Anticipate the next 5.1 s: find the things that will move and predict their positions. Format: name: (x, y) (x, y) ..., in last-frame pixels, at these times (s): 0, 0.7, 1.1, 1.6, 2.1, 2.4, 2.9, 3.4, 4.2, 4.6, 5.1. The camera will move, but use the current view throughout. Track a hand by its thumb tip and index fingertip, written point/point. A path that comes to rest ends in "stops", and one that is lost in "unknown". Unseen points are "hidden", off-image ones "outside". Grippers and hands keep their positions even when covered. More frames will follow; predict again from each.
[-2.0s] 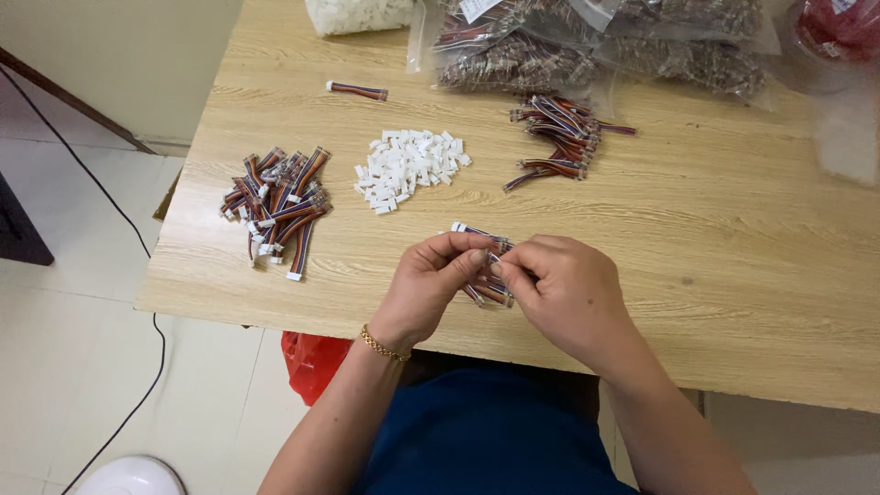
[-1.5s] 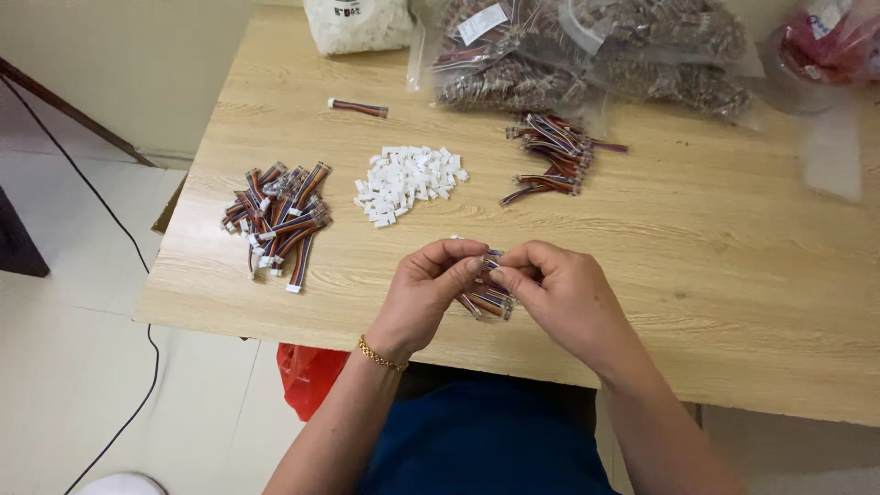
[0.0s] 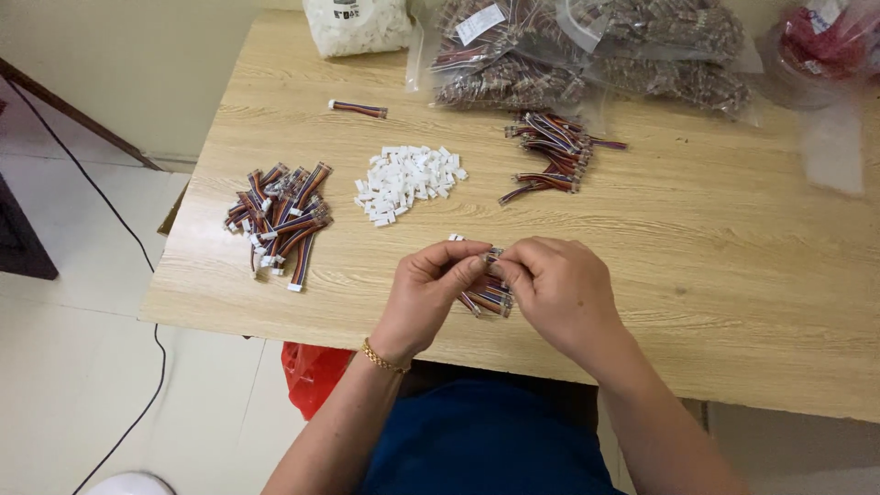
multicolored ribbon cable with white connector: (498, 263) (498, 263) (495, 261) (493, 262) (487, 262) (488, 268) (495, 244) (487, 235) (500, 238) (508, 246) (508, 254)
left hand: (488, 262)/(493, 250) (486, 260)/(493, 248) (477, 262)/(484, 250) (485, 262)/(490, 251) (473, 260)/(479, 251) (480, 269)/(485, 259) (434, 213)/(448, 205) (493, 245)/(494, 250) (478, 242)/(481, 244) (473, 247)/(480, 251) (466, 232)/(468, 221)
right hand: (499, 263)/(506, 272) (501, 266)/(504, 274) (499, 269)/(496, 271) (498, 263)/(501, 271) (491, 265)/(495, 274) (489, 271)/(500, 281) (518, 253)/(512, 260) (503, 250)/(497, 254) (485, 254)/(488, 247) (494, 257)/(493, 257) (490, 265)/(493, 267)

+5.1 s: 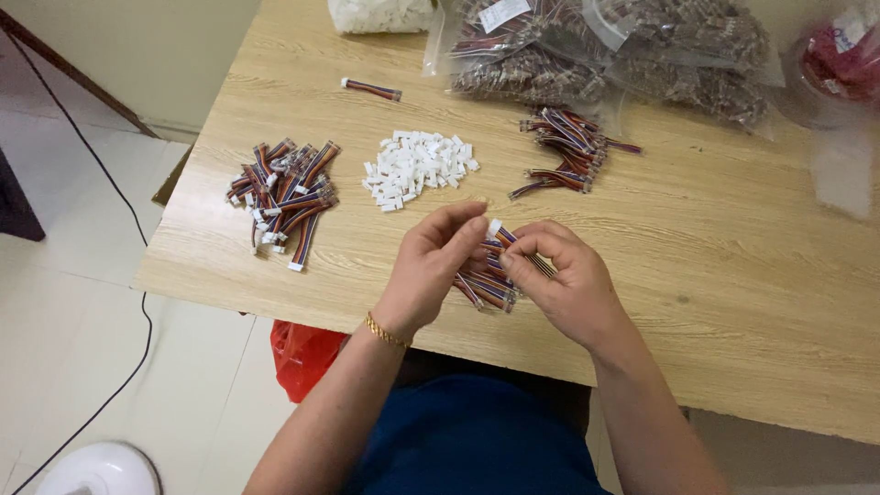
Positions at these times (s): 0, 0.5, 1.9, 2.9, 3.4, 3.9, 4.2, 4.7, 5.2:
left hand: (483, 223)/(484, 212) (484, 235)/(497, 230) (483, 233)/(497, 230) (476, 238)/(486, 229) (476, 239)/(486, 232) (478, 240)/(485, 232) (473, 240)/(480, 231) (484, 240)/(489, 229) (489, 245)/(493, 232)

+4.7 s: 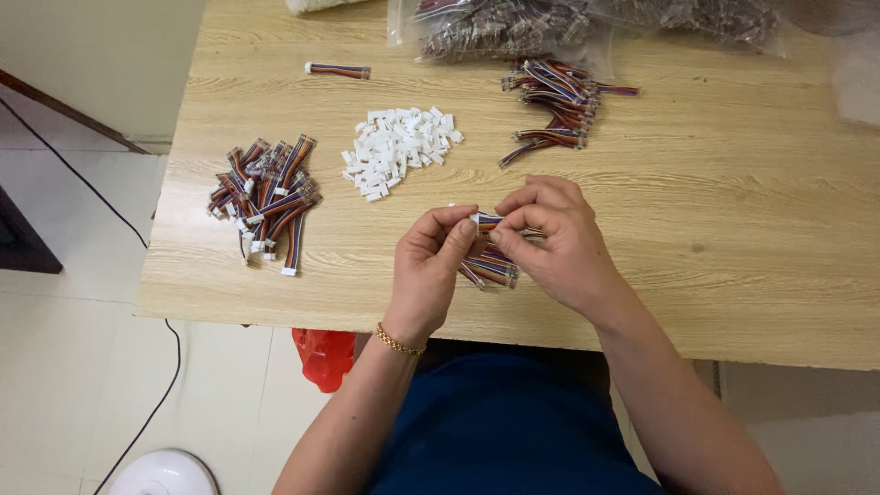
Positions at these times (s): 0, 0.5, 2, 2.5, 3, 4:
multicolored ribbon cable with white connector: (507, 226) (507, 228) (521, 233) (523, 234) (519, 246) (486, 219)
left hand: (470, 221)/(475, 208) (475, 225)/(478, 210) (470, 213)/(477, 203) (482, 221)/(488, 208) (498, 238)/(503, 224) (446, 219)/(446, 209)
right hand: (498, 236)/(500, 238) (494, 231)/(500, 236) (505, 249)/(510, 233) (506, 247)/(520, 217) (504, 259)/(508, 264) (573, 152)/(574, 137)

